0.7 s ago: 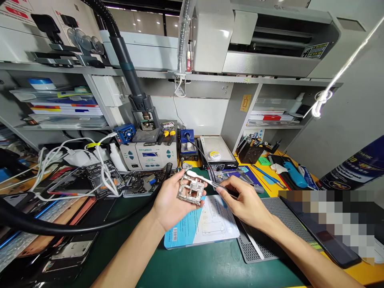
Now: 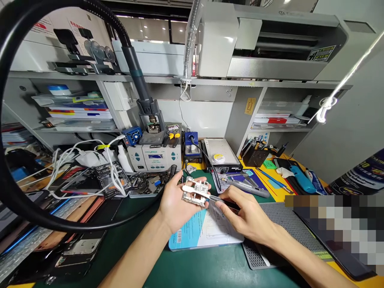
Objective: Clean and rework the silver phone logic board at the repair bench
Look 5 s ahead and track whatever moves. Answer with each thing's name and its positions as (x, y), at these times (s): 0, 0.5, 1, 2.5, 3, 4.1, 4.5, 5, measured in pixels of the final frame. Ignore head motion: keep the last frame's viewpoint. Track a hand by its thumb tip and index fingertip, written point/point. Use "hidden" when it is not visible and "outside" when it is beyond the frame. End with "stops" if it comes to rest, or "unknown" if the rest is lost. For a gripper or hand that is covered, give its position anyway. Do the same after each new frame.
silver phone logic board: (196, 192) (196, 192) (195, 192) (194, 184) (192, 183) (182, 181) stops
white-headed toothbrush: (211, 198) (215, 192) (217, 192) (213, 198) (213, 197) (215, 198) (211, 200) (209, 200)
left hand: (185, 171)/(205, 177) (190, 174)/(204, 176) (190, 175)/(202, 176) (186, 170)/(196, 169) (185, 171)/(194, 167) (174, 172)/(184, 164) (175, 172)/(186, 166) (175, 172)/(186, 167)

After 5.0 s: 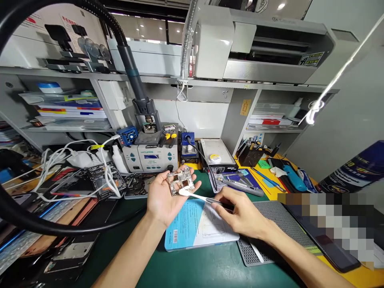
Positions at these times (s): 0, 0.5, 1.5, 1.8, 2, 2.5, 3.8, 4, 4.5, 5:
silver phone logic board: (181, 181) (182, 180) (182, 181) (184, 184) (184, 184) (185, 183) (183, 184) (184, 186) (185, 186) (189, 189)
white-headed toothbrush: (206, 199) (208, 199) (218, 193) (219, 189) (220, 185) (219, 187) stops
left hand: (173, 172)/(184, 167) (174, 171)/(185, 167) (175, 169)/(186, 168) (178, 170)/(190, 169) (178, 170)/(190, 170) (179, 170)/(191, 171) (177, 170)/(188, 172) (179, 172)/(190, 174) (180, 172)/(192, 174) (185, 175)/(197, 177)
right hand: (216, 204)/(218, 206) (217, 204)/(219, 206) (227, 197)/(228, 200) (228, 192)/(229, 194) (228, 188)/(230, 191) (225, 191)/(230, 195) stops

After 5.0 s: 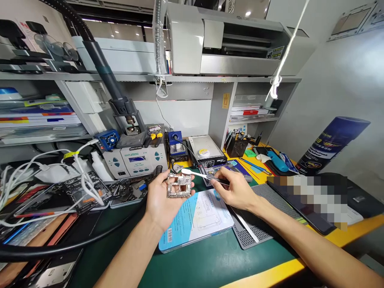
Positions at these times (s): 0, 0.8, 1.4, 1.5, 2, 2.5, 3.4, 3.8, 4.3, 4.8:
white-headed toothbrush: (206, 177) (205, 185) (204, 184) (204, 181) (202, 180) (200, 187) (200, 188) (200, 188) (200, 194) (199, 193)
left hand: (173, 171)/(185, 172) (172, 171)/(186, 171) (175, 172)/(190, 172) (176, 172)/(189, 172) (179, 173)/(193, 173) (172, 171)/(194, 173) (176, 170)/(188, 168) (174, 171)/(186, 167) (172, 171)/(184, 167) (169, 171)/(180, 166)
right hand: (214, 181)/(217, 183) (213, 188)/(216, 189) (212, 187)/(216, 189) (213, 185)/(216, 187) (211, 187)/(214, 188) (210, 193)/(210, 191) (211, 192)/(212, 192) (211, 192)/(212, 193) (210, 196)/(213, 197) (209, 196)/(213, 197)

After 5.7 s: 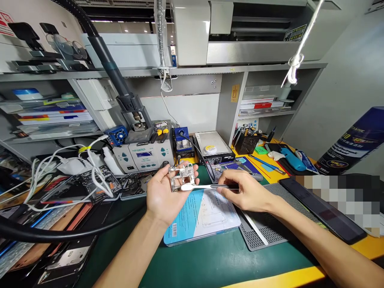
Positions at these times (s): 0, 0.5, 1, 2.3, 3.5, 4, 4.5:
white-headed toothbrush: (209, 186) (212, 185) (213, 184) (211, 185) (212, 178) stops
left hand: (172, 166)/(186, 162) (171, 165)/(184, 161) (169, 164)/(178, 160) (172, 168)/(188, 168) stops
right hand: (220, 189)/(223, 190) (219, 186)/(225, 188) (219, 184)/(222, 189) (217, 186)/(222, 191) (218, 180)/(223, 186) stops

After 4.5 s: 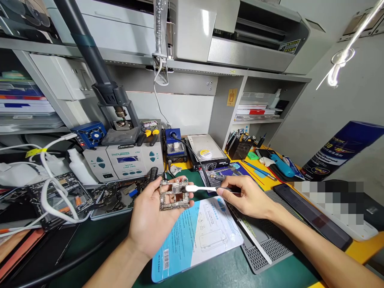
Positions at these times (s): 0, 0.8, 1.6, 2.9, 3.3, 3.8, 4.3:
long metal tweezers: (253, 238) (253, 238) (253, 238) (253, 238) (253, 238) (252, 220) (248, 201)
left hand: (166, 178)/(184, 178) (174, 181)/(180, 182) (174, 181)/(181, 183) (167, 181)/(180, 176) stops
right hand: (218, 190)/(223, 197) (218, 193)/(223, 202) (218, 192)/(223, 199) (227, 188)/(223, 183) (239, 218)/(244, 217) (241, 215)/(249, 207) (236, 191)/(225, 175)

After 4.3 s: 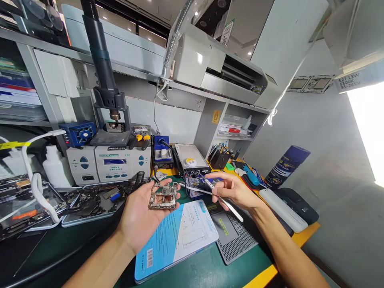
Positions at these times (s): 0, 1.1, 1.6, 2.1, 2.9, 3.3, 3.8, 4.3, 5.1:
long metal tweezers: (224, 201) hidden (214, 207) (218, 209) (218, 213) (219, 215) (217, 215) (215, 215) (211, 214)
left hand: (157, 183)/(171, 180) (161, 183)/(174, 178) (160, 184)/(176, 180) (161, 184)/(176, 180) (161, 184)/(174, 182) (161, 184)/(174, 183) (162, 185)/(174, 184) (163, 183)/(176, 184) (166, 194)/(172, 183)

